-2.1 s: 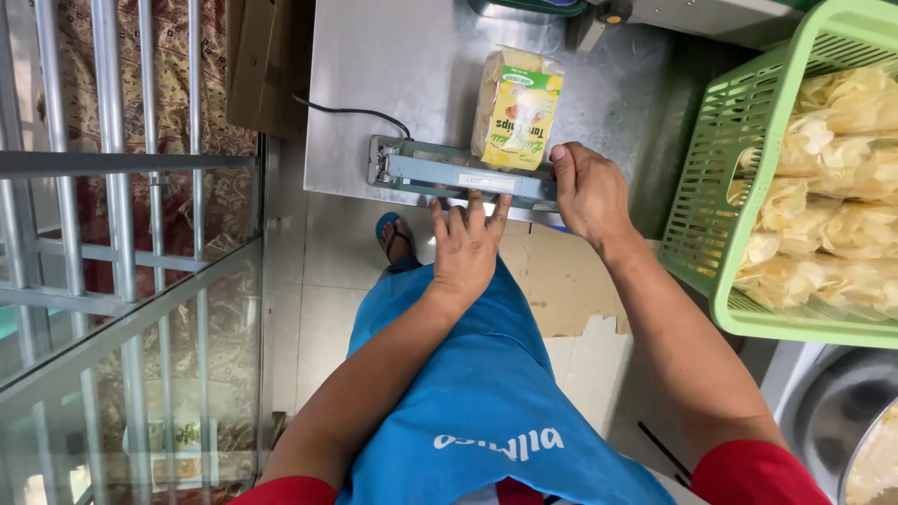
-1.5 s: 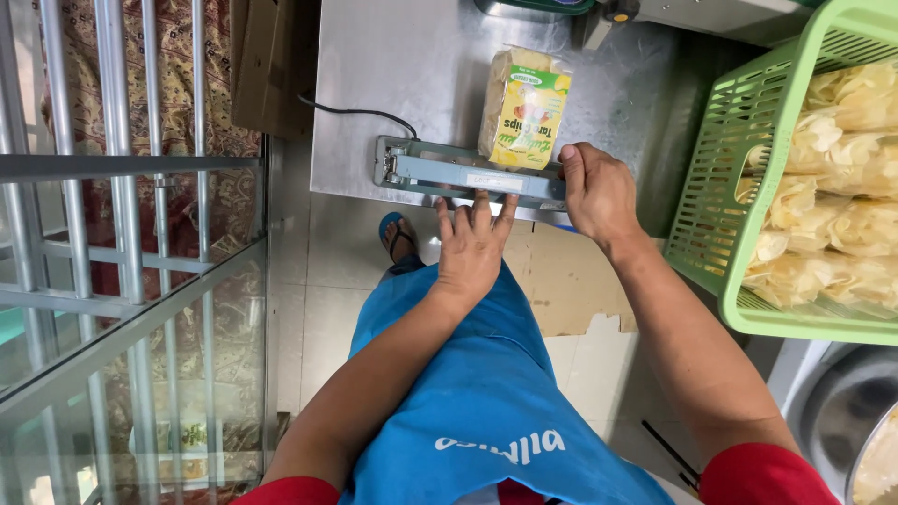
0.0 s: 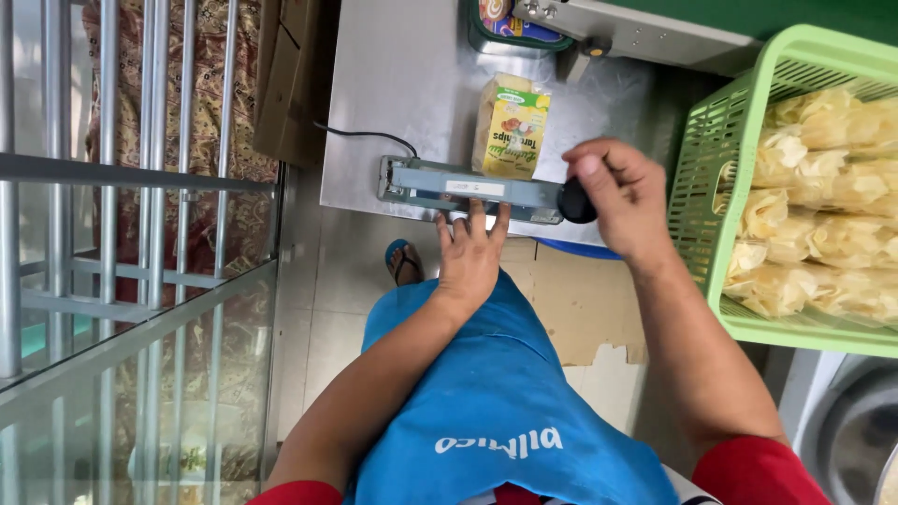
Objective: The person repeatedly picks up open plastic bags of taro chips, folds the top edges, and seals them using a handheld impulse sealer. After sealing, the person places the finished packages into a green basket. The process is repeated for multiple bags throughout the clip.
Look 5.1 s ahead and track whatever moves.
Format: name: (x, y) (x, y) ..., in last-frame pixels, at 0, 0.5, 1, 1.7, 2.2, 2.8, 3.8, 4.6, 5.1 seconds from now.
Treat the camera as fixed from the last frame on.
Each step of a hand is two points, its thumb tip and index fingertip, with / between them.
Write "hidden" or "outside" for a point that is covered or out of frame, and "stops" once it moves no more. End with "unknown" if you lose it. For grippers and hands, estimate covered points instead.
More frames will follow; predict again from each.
impulse sealer arm with black knob: (484, 188) (261, 155) (294, 159) stops
left hand: (489, 239)/(506, 205) (476, 235)/(484, 208) (476, 255)/(484, 223) (523, 138)/(473, 100) (520, 140)/(475, 103) (521, 140)/(486, 107) (515, 141)/(468, 107) (510, 142)/(463, 104) (519, 141)/(466, 106)
right hand: (586, 152)/(570, 150) (268, 186)/(245, 132) (515, 175)/(508, 158) (518, 209)/(524, 198) (525, 208)/(520, 196) (532, 209)/(523, 195) (533, 197)/(523, 190) (535, 190)/(521, 184) (509, 202)/(509, 193)

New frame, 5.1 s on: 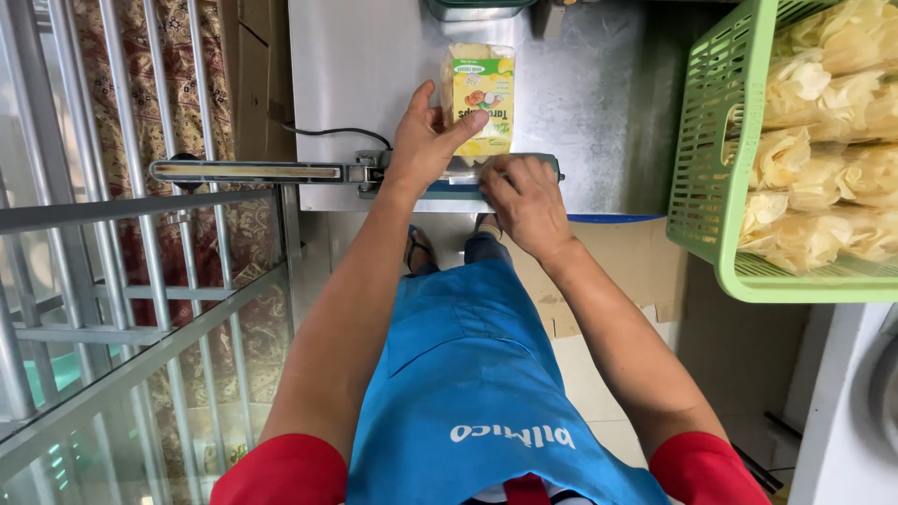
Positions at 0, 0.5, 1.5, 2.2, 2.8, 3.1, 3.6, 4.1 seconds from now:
right hand: (486, 182)/(484, 173) (471, 183)/(474, 174) (476, 181)/(466, 169) (460, 177)/(457, 169) (462, 174)/(460, 169) (463, 175)/(463, 172) (475, 175)/(474, 171) (474, 173)/(473, 168)

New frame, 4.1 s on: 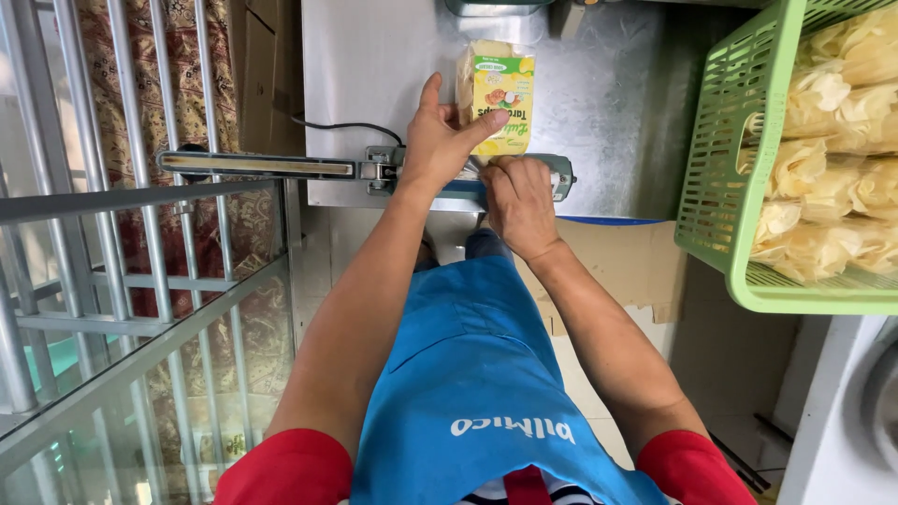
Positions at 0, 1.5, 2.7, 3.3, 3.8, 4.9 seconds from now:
taro chips bag with yellow label: (497, 100) (516, 115) (430, 90) (430, 92) (402, 92) (393, 114)
left hand: (503, 115)/(433, 77) (481, 95)/(521, 105) (383, 93)/(423, 67) (386, 93)/(423, 67) (354, 108)/(399, 67) (337, 134)/(379, 88)
right hand: (488, 175)/(487, 170) (485, 200)/(501, 159) (570, 177)/(566, 176) (570, 178)/(567, 175) (495, 204)/(510, 171) (461, 206)/(473, 163)

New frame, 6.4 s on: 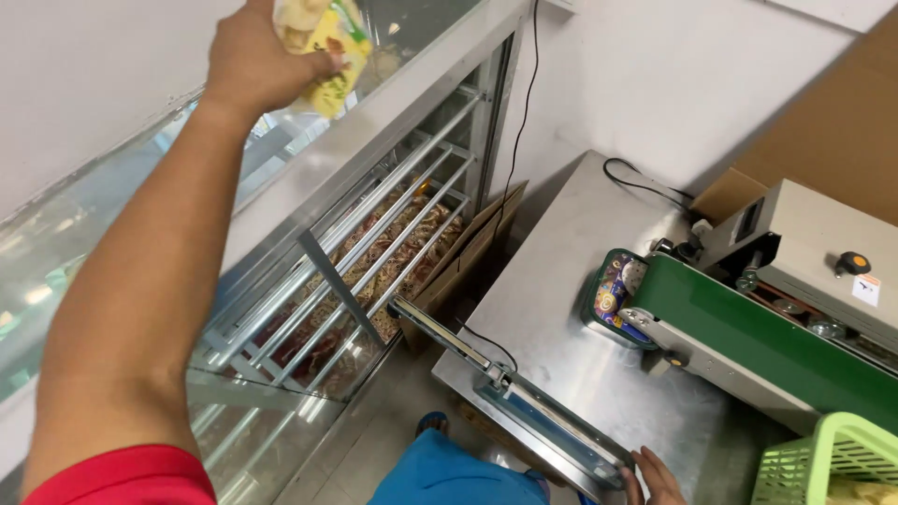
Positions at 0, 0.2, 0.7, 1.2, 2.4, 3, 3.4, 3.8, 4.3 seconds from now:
taro chips bag with yellow label: (326, 49) (295, 38) hidden hidden hidden hidden hidden hidden hidden
taro chips bag with yellow label: hidden hidden hidden outside (787, 341) (748, 307) (748, 310) (735, 305) (720, 272)
left hand: (341, 59)/(305, 19) (310, 51)/(275, 10) (364, 84)/(364, 69) unknown
right hand: (624, 467)/(631, 450) (614, 455)/(622, 439) (615, 472)/(616, 455) outside (853, 322)/(841, 317) (716, 337)/(790, 314) (710, 338)/(793, 311) (713, 343)/(772, 320) (733, 346)/(804, 321)

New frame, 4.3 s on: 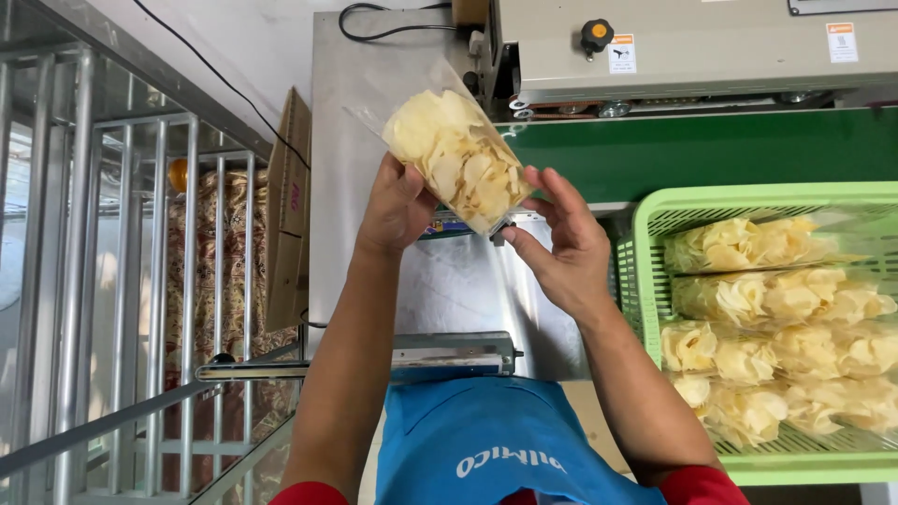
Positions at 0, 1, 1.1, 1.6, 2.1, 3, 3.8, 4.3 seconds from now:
taro chips bag with yellow label: (452, 154) (519, 159) (514, 162) (515, 157) (515, 151) (509, 183) stops
left hand: (417, 170)/(428, 114) (518, 202)/(479, 142) (517, 199)/(475, 139) (517, 189)/(496, 158) (507, 183)/(502, 177) (524, 179)/(514, 165) (484, 169)/(471, 124) (483, 184)/(500, 87)
right hand: (501, 233)/(545, 170) (505, 205)/(550, 146) (508, 206)/(552, 146) (532, 185)/(542, 154) (533, 184)/(536, 168) (522, 179)/(526, 166) (527, 183)/(539, 175) (525, 190)/(536, 181)

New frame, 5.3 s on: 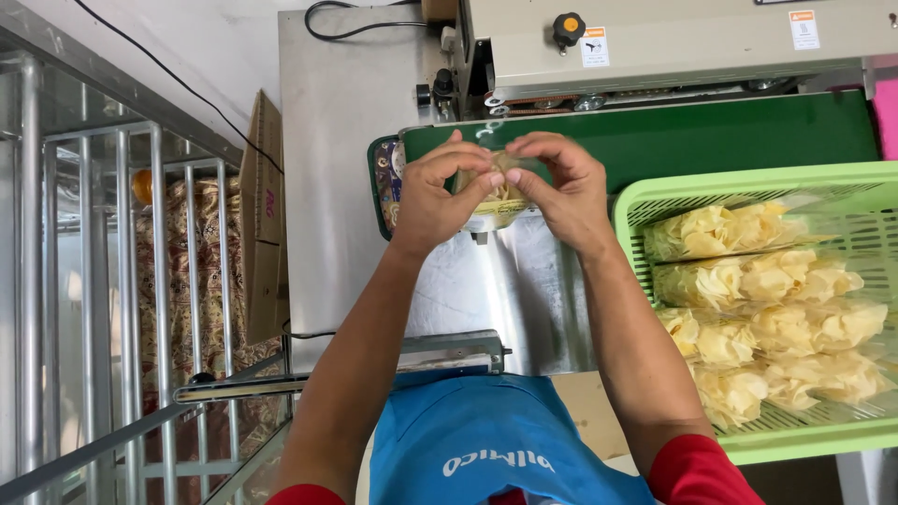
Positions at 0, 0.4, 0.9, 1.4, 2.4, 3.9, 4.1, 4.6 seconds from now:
taro chips bag with yellow label: (492, 189) (495, 186) (498, 188) (498, 184) (501, 214) (446, 306) stops
left hand: (502, 176)/(491, 166) (491, 167)/(484, 148) (496, 168)/(497, 147) (497, 173)/(497, 157) (495, 194)/(499, 186) (450, 358)/(444, 358) (447, 364)/(444, 363) (442, 387)/(445, 370)
right hand: (504, 172)/(518, 151) (515, 169)/(523, 144) (518, 167)/(513, 148) (519, 167)/(515, 159) (530, 195)/(523, 198) (472, 360)/(467, 360) (471, 366)/(466, 365) (468, 368)/(464, 367)

